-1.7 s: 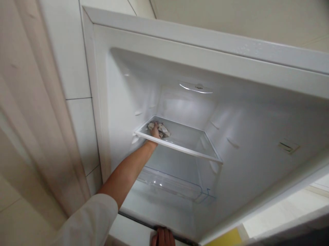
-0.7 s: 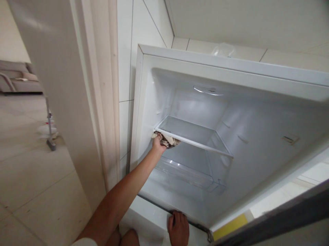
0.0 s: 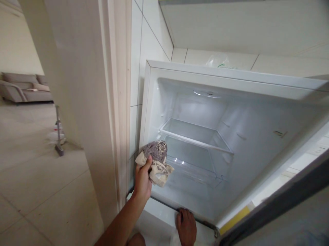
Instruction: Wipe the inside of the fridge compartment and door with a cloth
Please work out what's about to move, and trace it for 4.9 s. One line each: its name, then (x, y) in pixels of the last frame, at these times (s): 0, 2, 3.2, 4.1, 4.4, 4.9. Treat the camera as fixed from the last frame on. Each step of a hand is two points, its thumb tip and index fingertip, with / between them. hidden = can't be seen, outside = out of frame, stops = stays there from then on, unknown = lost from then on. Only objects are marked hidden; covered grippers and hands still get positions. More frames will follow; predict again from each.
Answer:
purple and cream patterned cloth: (155, 163) outside (228, 150) (172, 102) (176, 99) (179, 102)
left hand: (153, 154)/(148, 153) outside (150, 149)/(139, 135) (150, 143)/(142, 137) stops
right hand: (180, 212)/(179, 211) outside/(195, 241) (217, 150)/(233, 148) (169, 99)/(171, 97) (174, 98)/(176, 94) (181, 99)/(179, 94)

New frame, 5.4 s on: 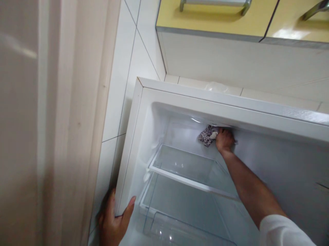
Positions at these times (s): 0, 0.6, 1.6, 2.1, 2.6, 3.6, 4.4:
purple and cream patterned cloth: (212, 136) (185, 145) (160, 164) (176, 151) (212, 161) (184, 158) (175, 151)
right hand: (219, 132)/(219, 130) (190, 145)/(191, 141) (157, 174)/(155, 164) (176, 160)/(178, 151) (208, 164)/(213, 162) (182, 157)/(191, 141) (174, 157)/(178, 144)

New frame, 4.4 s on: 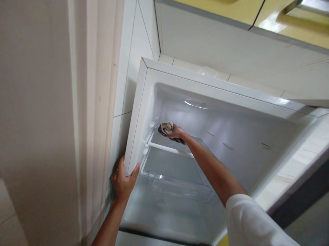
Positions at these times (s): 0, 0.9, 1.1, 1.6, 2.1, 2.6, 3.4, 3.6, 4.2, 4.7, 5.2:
purple and cream patterned cloth: (169, 131) (223, 136) (226, 142) (228, 150) (216, 154) (190, 139) (165, 106) (165, 104) hidden hidden hidden
right hand: (167, 136)/(171, 125) (211, 133)/(211, 132) (211, 139)/(213, 139) (214, 152)/(214, 150) (210, 154)/(212, 147) (187, 142)/(190, 134) (162, 112)/(171, 99) (162, 109)/(169, 98) unknown

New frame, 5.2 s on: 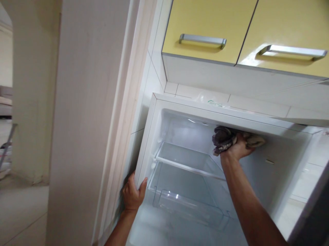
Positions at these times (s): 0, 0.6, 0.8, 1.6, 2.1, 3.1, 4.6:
purple and cream patterned cloth: hidden (173, 126) (172, 126) (171, 146) (164, 167) outside hidden

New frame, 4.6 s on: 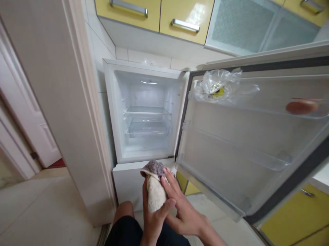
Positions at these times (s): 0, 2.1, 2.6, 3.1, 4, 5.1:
purple and cream patterned cloth: (157, 183) hidden hidden hidden (112, 196) (169, 164)
white upper fridge door: (244, 137) (227, 143) (182, 129) (149, 104) (156, 105) (149, 106)
right hand: (163, 211)/(163, 179) (284, 231)/(283, 206) (182, 212)/(182, 184) (142, 166)/(132, 156) (137, 149)/(131, 140) (168, 171)/(169, 165)

